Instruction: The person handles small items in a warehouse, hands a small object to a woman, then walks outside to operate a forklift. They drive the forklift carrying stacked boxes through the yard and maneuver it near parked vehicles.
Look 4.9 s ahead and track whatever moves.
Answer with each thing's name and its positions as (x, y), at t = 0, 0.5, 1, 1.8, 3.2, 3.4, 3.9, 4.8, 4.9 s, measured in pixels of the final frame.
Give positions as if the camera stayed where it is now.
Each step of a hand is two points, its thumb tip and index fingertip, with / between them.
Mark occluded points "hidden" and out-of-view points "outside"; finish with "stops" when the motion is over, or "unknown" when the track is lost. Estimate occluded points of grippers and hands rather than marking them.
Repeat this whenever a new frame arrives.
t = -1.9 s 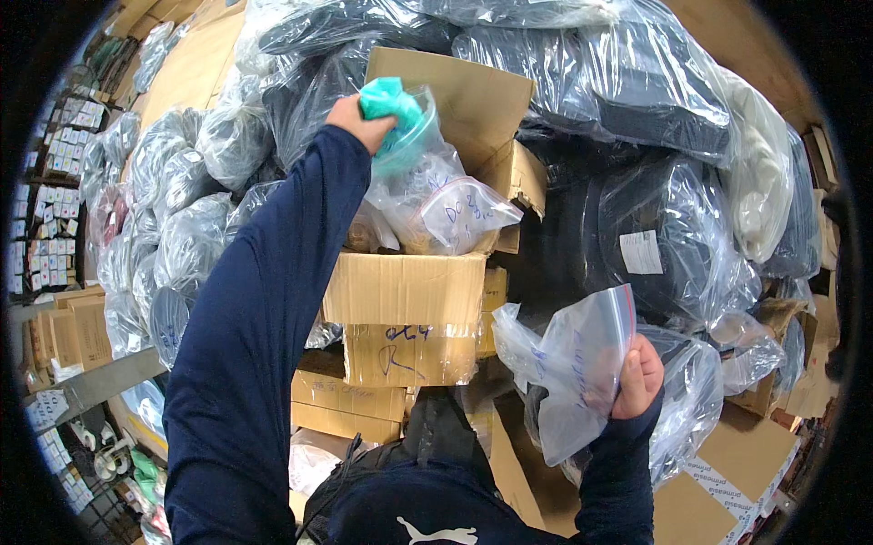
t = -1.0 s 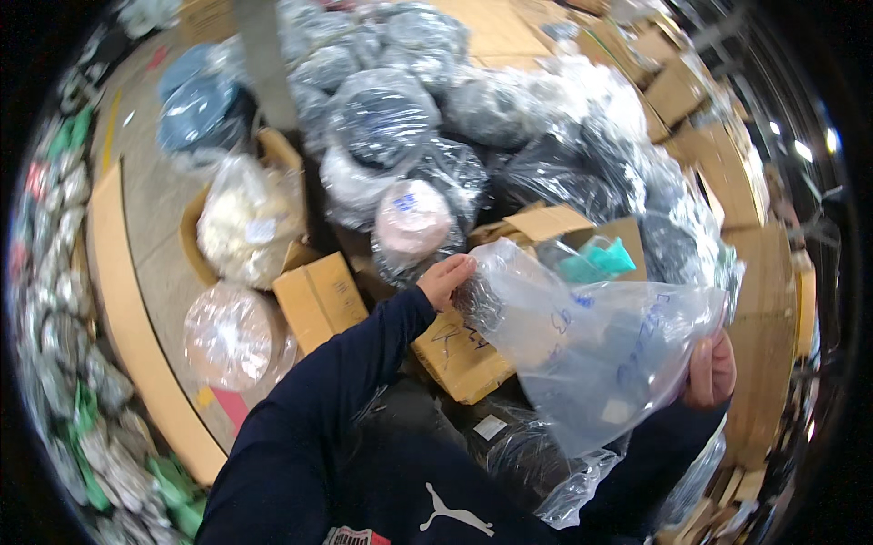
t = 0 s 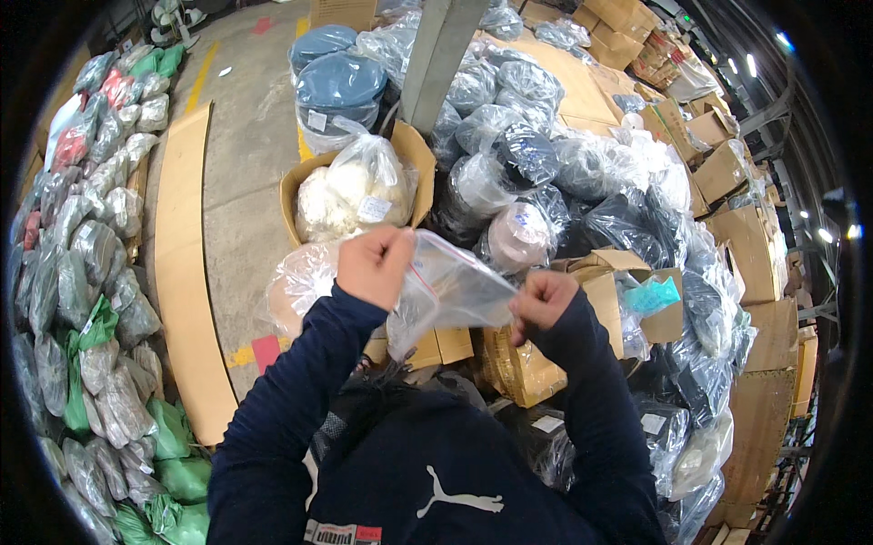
clear zip bag with blue writing: (447, 289) (520, 270) (551, 358) (571, 335) (589, 342) (586, 338) (579, 340) stops
small metal buckles: hidden hidden hidden hidden (584, 362) (587, 360) (611, 362) (585, 344) (587, 343)
left hand: (409, 238)/(406, 255) (510, 251)/(494, 263) (627, 395)/(621, 391) (614, 357)/(607, 357) (597, 319)/(583, 322) (592, 312)/(579, 316) stops
right hand: (507, 299)/(529, 312) (528, 322)/(518, 311) (520, 361)/(521, 356) (546, 341)/(543, 338) (598, 353)/(588, 349) (602, 352)/(588, 342) (624, 359)/(613, 340) (593, 338)/(584, 338) (597, 338)/(587, 337)

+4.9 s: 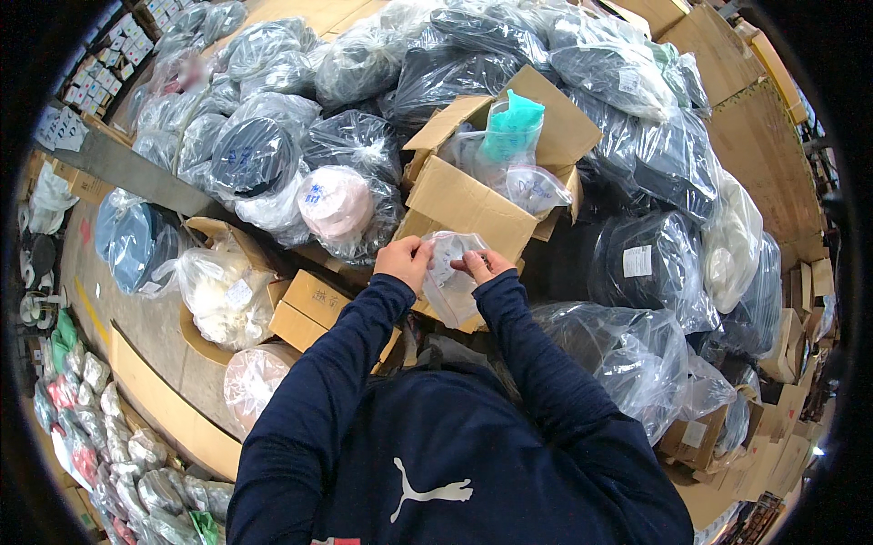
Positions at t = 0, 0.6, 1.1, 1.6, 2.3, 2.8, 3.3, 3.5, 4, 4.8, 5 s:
clear zip bag with blue writing: (449, 279) (444, 273) (492, 197) (635, 119) (556, 168) (575, 168) (531, 162) (520, 180) (523, 180) (510, 175) (526, 152)
left hand: (429, 243)/(424, 259) (406, 246)/(407, 247) (450, 230)/(449, 192) (646, 61)/(649, 56) (326, 353)/(318, 345) (321, 415)/(313, 405) (358, 327)/(354, 323) (471, 219)/(443, 193) (495, 137)/(482, 149) (487, 148)/(471, 157) (461, 190)/(445, 196)
right hand: (466, 252)/(460, 255) (472, 299)/(489, 273) (440, 232)/(441, 214) (651, 119)/(652, 116) (564, 174)/(567, 181) (595, 174)/(599, 184) (532, 190)/(538, 194) (469, 222)/(476, 227) (498, 216)/(488, 230) (480, 228)/(468, 237) (461, 258)/(450, 272)

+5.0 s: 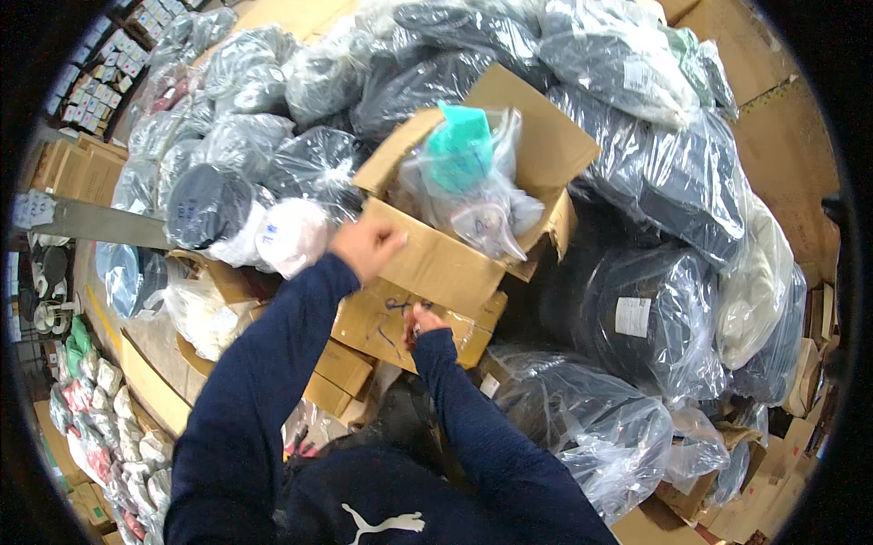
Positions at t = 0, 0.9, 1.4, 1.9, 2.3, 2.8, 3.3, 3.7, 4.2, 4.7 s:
left hand: (401, 242)/(388, 245) outside outside outside outside outside outside outside outside (695, 526)/(695, 525)
right hand: (420, 304)/(408, 320) (173, 471)/(188, 488) (261, 526)/(265, 526) outside outside outside outside outside outside outside

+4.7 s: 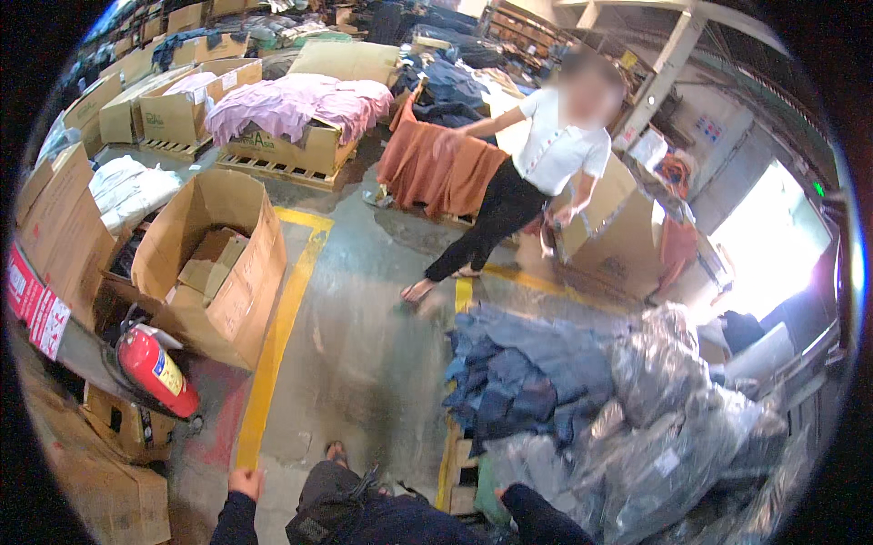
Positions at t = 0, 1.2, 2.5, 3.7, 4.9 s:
small clear plastic wrapper: hidden hidden hidden (248, 382) (474, 208)
left hand: (259, 474)/(255, 479) (296, 484)/(294, 490) (244, 453)/(235, 452) (233, 377)/(226, 373) (472, 188)/(470, 193)
right hand: (488, 486)/(496, 496) (423, 381)/(441, 389) (402, 203)/(367, 209) (411, 219)/(387, 220) (481, 222)/(480, 224)

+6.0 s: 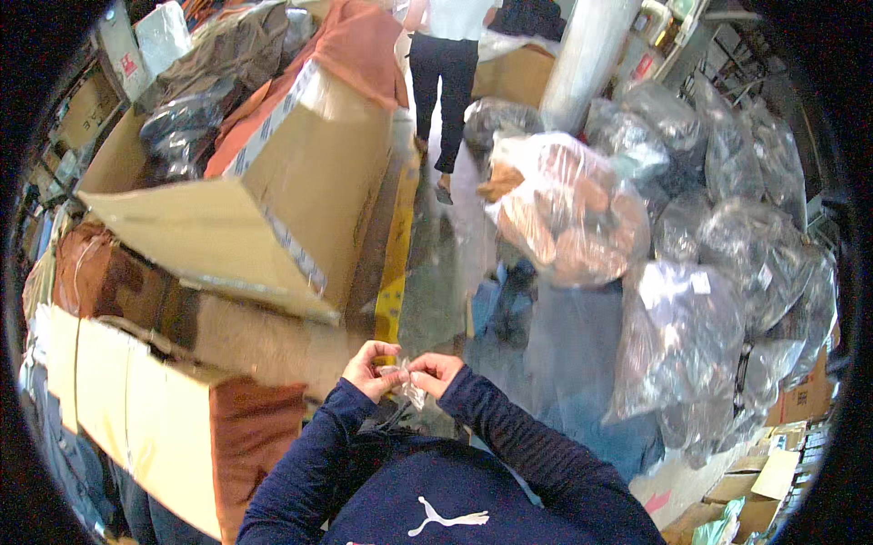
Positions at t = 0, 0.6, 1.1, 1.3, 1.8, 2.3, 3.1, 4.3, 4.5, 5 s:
small clear plastic wrapper: (405, 381) (455, 158) (439, 68) (441, 58) (445, 34) (452, 13) (450, 13) hidden hidden hidden
left hand: (404, 374)/(394, 355) (453, 158)/(460, 154) (435, 76)/(433, 76) (440, 57)/(439, 57) (444, 31)/(441, 32) (449, 10)/(448, 10) (449, 12)/(448, 13) outside stops
right hand: (410, 379)/(405, 372) (459, 157)/(463, 149) (442, 60)/(444, 52) (443, 59)/(447, 55) (443, 35)/(443, 36) (453, 16)/(453, 15) (461, 6)/(465, 8) outside outside outside

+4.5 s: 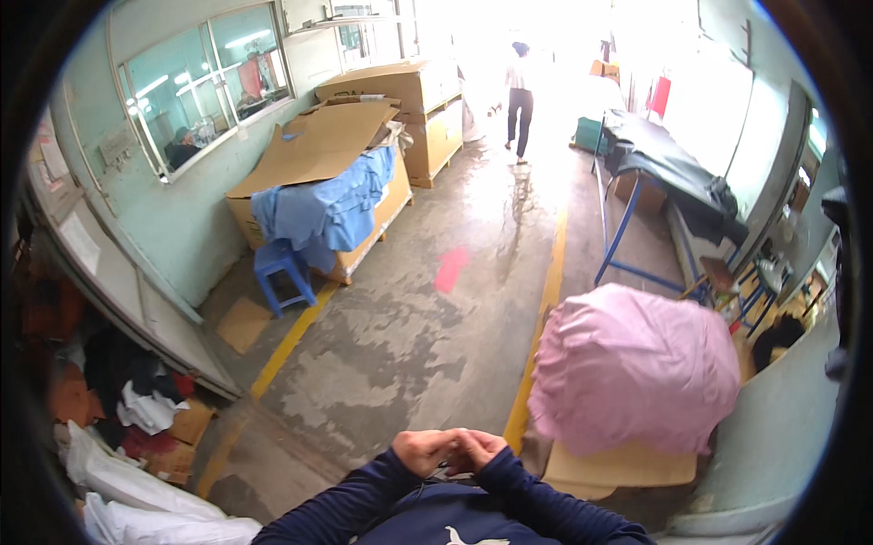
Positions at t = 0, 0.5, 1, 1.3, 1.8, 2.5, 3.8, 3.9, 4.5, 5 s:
small clear plastic wrapper: hidden hidden (547, 168) (574, 204) hidden hidden hidden hidden hidden hidden
left hand: (451, 445)/(460, 430) (524, 255)/(534, 244) (530, 176)/(525, 162) (525, 148)/(521, 145) (535, 130)/(534, 128) (506, 117)/(505, 118) (499, 97)/(496, 99) (497, 99)/(492, 102) (502, 80)/(501, 82) (501, 87)/(498, 89)
right hand: (464, 434)/(449, 440) (530, 251)/(524, 256) (547, 167)/(546, 170) (572, 203)/(571, 206) (579, 224)/(585, 229) (596, 135)/(595, 138) (541, 111)/(543, 113) (534, 105)/(536, 107) (532, 95)/(532, 97) (536, 81)/(536, 82)

